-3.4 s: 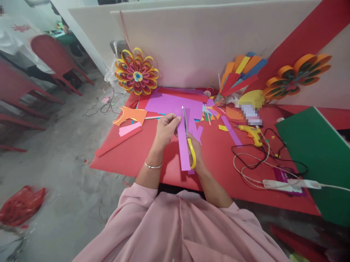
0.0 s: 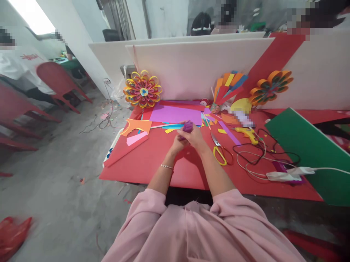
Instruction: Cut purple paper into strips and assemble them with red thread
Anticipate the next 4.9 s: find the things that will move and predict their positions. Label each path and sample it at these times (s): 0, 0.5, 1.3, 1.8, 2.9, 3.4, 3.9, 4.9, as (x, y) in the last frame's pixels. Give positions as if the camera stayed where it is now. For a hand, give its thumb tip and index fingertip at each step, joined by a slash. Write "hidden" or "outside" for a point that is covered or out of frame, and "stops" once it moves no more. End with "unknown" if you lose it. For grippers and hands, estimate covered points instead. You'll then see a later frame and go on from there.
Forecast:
bunch of purple paper strips: (186, 130) (195, 126) (192, 126) (194, 126) (191, 134) (193, 131) (188, 131) (191, 133)
left hand: (192, 138)/(190, 135) (196, 142)/(196, 143) (190, 135)/(193, 140) (189, 132)/(192, 139) (190, 135)/(195, 142) (194, 136)/(192, 140) (195, 141)/(191, 135) (192, 135)/(193, 138)
right hand: (178, 130)/(180, 123) (195, 116)/(192, 117) (190, 126)/(191, 125) (190, 123)/(190, 124) (190, 123)/(185, 124) (194, 119)/(188, 119) (182, 128)/(180, 125) (192, 124)/(193, 126)

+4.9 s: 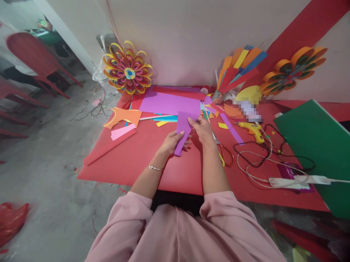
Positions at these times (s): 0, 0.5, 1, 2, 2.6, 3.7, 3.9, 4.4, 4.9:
bunch of purple paper strips: (186, 129) (185, 130) (185, 134) (185, 136) (184, 137) stops
left hand: (186, 132)/(188, 134) (186, 132)/(185, 133) (188, 133)/(185, 132) (187, 132)/(185, 133) (185, 131)/(184, 132) (184, 130)/(184, 133) (185, 131)/(183, 133) (184, 130)/(183, 132) (182, 129)/(179, 128)

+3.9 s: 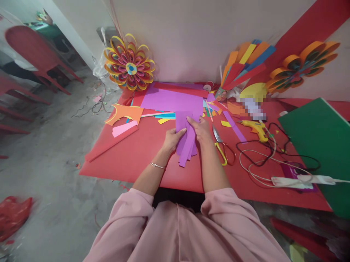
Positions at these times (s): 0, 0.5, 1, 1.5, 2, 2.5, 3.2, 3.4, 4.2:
bunch of purple paper strips: (186, 137) (185, 136) (184, 135) (183, 135) (183, 135) (183, 135) (191, 137) (186, 133) (162, 135)
left hand: (188, 129)/(186, 131) (186, 127)/(185, 129) (185, 127)/(181, 126) (183, 125)/(179, 125) (185, 126)/(181, 124) (183, 124)/(180, 125) (185, 128)/(179, 121) (193, 144)/(191, 139) (170, 128)/(169, 134)
right hand: (186, 117)/(188, 116) (187, 117)/(188, 116) (188, 117)/(188, 116) (187, 117)/(187, 117) (186, 118)/(187, 118) (187, 116)/(187, 116) (194, 111)/(193, 114) (186, 115)/(184, 117) (184, 142)/(186, 130)

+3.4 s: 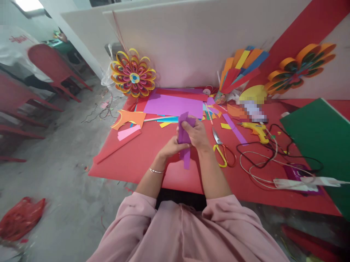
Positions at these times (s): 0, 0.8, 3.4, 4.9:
bunch of purple paper strips: (184, 135) (163, 138) (159, 133) (177, 130)
few purple paper strips: hidden (189, 142) (237, 78) (235, 85)
left hand: (191, 146)/(189, 141) (170, 131)/(169, 137) (169, 130)/(171, 136) (182, 137)/(179, 128)
right hand: (182, 119)/(181, 120) (184, 145)/(186, 133) (235, 78)/(239, 75) (164, 132)/(167, 119)

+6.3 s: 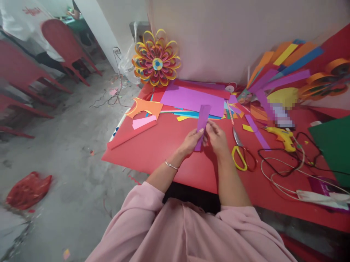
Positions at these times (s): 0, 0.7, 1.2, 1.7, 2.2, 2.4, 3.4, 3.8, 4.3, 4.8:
bunch of purple paper strips: (202, 127) (179, 138) (173, 144) (153, 145) (131, 137) (131, 137) (184, 141) (187, 147) (193, 149) (186, 150)
bunch of red paper strips: (131, 135) (131, 135) (131, 135) (128, 138) (135, 135) (137, 134) (188, 145) (187, 149) (190, 143) (186, 144)
left hand: (204, 127)/(204, 134) (154, 122)/(146, 112) (174, 149)/(176, 145) (153, 148)/(152, 139) (131, 141)/(128, 137) (131, 142)/(129, 137) (190, 150)/(187, 141) (195, 155)/(194, 144) (186, 148)/(185, 142) (143, 126)/(140, 120)
right hand: (206, 125)/(203, 122) (189, 142)/(190, 146) (178, 138)/(180, 141) (146, 130)/(143, 127) (150, 129)/(146, 125) (151, 130)/(147, 126) (208, 142)/(201, 134) (200, 153)/(199, 145) (189, 141)/(188, 135) (150, 121)/(148, 118)

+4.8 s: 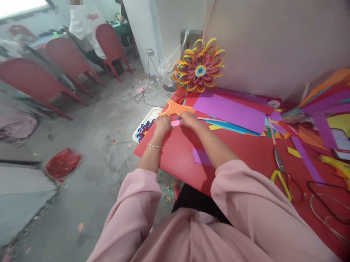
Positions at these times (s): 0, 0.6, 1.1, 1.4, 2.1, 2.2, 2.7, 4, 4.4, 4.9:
bunch of purple paper strips: (205, 158) (205, 158) (205, 158) (205, 158) (205, 159) (205, 159) (205, 156) (208, 150) (209, 149) (211, 149)
bunch of red paper strips: (202, 151) (202, 151) (202, 151) (202, 151) (206, 157) (205, 157) (205, 154) (206, 146) stops
short pink paper strips: (175, 123) (194, 128) (233, 144) (230, 141) stops
left hand: (172, 127)/(171, 121) (189, 131)/(191, 128) (224, 144)/(226, 144) (221, 140)/(223, 140) (226, 171)/(227, 160) (224, 171)/(226, 161) (220, 163)/(224, 158) (217, 155)/(218, 152) (217, 155)/(218, 153) (218, 153)/(217, 154)
right hand: (180, 124)/(178, 121) (201, 131)/(200, 129) (235, 148)/(232, 141) (235, 143)/(234, 138) (249, 172)/(247, 160) (251, 170)/(246, 159) (245, 161)/(239, 157) (228, 155)/(231, 154) (234, 148)/(235, 146) (233, 147)/(238, 149)

